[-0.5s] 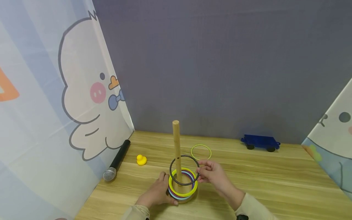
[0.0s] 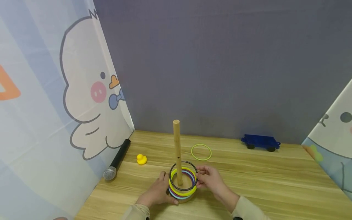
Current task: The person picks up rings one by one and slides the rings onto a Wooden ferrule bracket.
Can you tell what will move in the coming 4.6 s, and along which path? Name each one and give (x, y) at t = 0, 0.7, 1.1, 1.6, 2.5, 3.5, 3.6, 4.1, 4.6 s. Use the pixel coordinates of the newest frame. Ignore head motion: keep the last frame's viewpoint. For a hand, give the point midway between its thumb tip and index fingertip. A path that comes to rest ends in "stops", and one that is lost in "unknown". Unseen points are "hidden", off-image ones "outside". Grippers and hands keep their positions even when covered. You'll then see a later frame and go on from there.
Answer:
thin lime-green ring: (201, 152) (201, 152) (201, 152) (201, 152) (201, 152) (216, 177) (219, 179) (232, 198) (234, 198)
right hand: (196, 176) (194, 178) (199, 172) (203, 167) (204, 168) (227, 188) (230, 190) (246, 198) (247, 197)

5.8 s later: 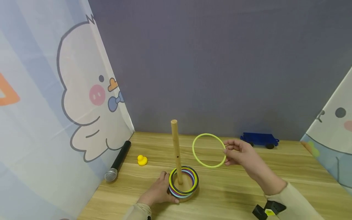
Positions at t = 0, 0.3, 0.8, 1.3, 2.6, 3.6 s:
thin lime-green ring: (210, 150) (201, 144) (189, 132) (184, 136) (187, 160) hidden
right hand: (225, 150) (216, 142) (206, 130) (199, 136) (201, 160) unknown

